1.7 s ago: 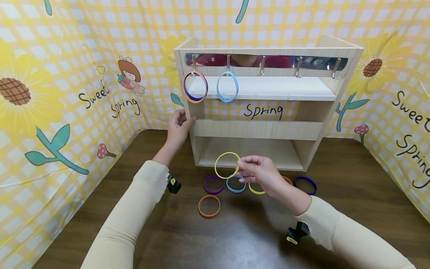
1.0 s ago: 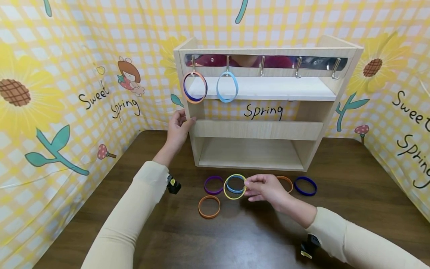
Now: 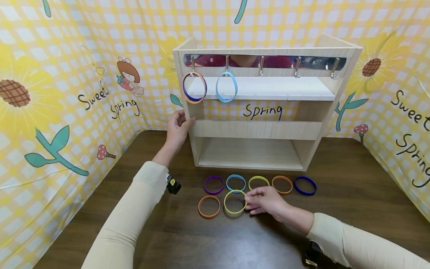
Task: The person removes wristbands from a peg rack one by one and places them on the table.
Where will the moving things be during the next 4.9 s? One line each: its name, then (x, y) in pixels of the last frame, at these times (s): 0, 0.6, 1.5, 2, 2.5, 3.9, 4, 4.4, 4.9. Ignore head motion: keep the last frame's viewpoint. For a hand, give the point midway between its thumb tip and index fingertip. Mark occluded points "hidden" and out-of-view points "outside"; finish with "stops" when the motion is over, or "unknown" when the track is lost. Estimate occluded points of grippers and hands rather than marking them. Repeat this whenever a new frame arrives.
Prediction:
right hand: (237, 196) (237, 200) (236, 201) (237, 200) (236, 181) (229, 108) (229, 105) (226, 98) (224, 97)

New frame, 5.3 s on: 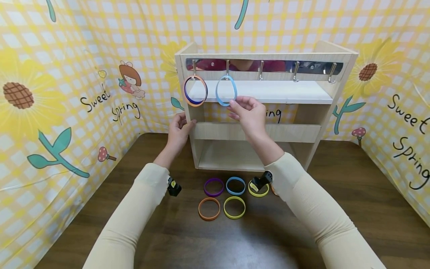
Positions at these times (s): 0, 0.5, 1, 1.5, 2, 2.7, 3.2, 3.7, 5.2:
light blue wristband: (226, 90) (227, 89) (226, 86) (228, 97) (236, 123) (243, 151) (250, 168) (256, 185) (259, 207)
right hand: (225, 101) (226, 99) (227, 96) (231, 105) (238, 126) (245, 152) (252, 167) (257, 183) (260, 202)

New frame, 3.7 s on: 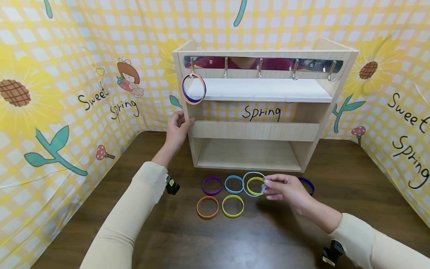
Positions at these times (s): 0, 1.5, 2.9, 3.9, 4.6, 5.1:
light blue wristband: (255, 184) (258, 206) stops
right hand: (256, 181) (258, 201) (258, 189) (223, 145) (205, 114) (196, 104)

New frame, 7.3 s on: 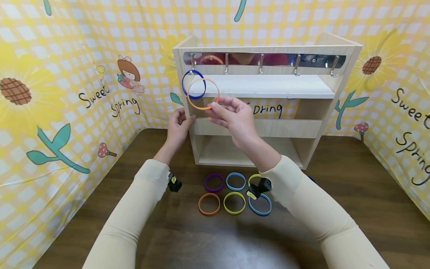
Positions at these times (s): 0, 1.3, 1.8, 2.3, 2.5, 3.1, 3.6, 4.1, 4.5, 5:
orange wristband: (203, 93) (254, 145) (268, 160) (280, 178) (285, 182) (286, 197) (286, 202) stops
right hand: (207, 103) (256, 146) (270, 161) (280, 178) (285, 183) (288, 196) (287, 201) stops

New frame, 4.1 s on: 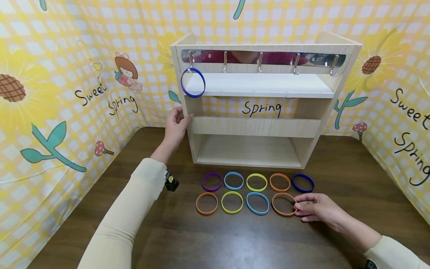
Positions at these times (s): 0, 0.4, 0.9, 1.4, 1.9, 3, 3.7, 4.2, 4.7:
right hand: (285, 202) (286, 202) (287, 202) (284, 186) (265, 168) (220, 124) (203, 97) (194, 94) (192, 94)

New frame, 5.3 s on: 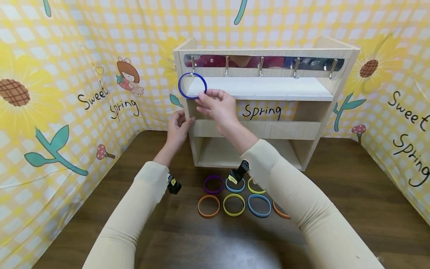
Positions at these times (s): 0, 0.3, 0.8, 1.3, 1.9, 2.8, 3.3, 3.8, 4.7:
dark blue wristband: (193, 86) (192, 82) (195, 89) (222, 111) (255, 132) (286, 159) (297, 170) (305, 183) (311, 202)
right hand: (195, 94) (194, 91) (200, 97) (227, 115) (257, 135) (288, 159) (300, 170) (307, 182) (312, 196)

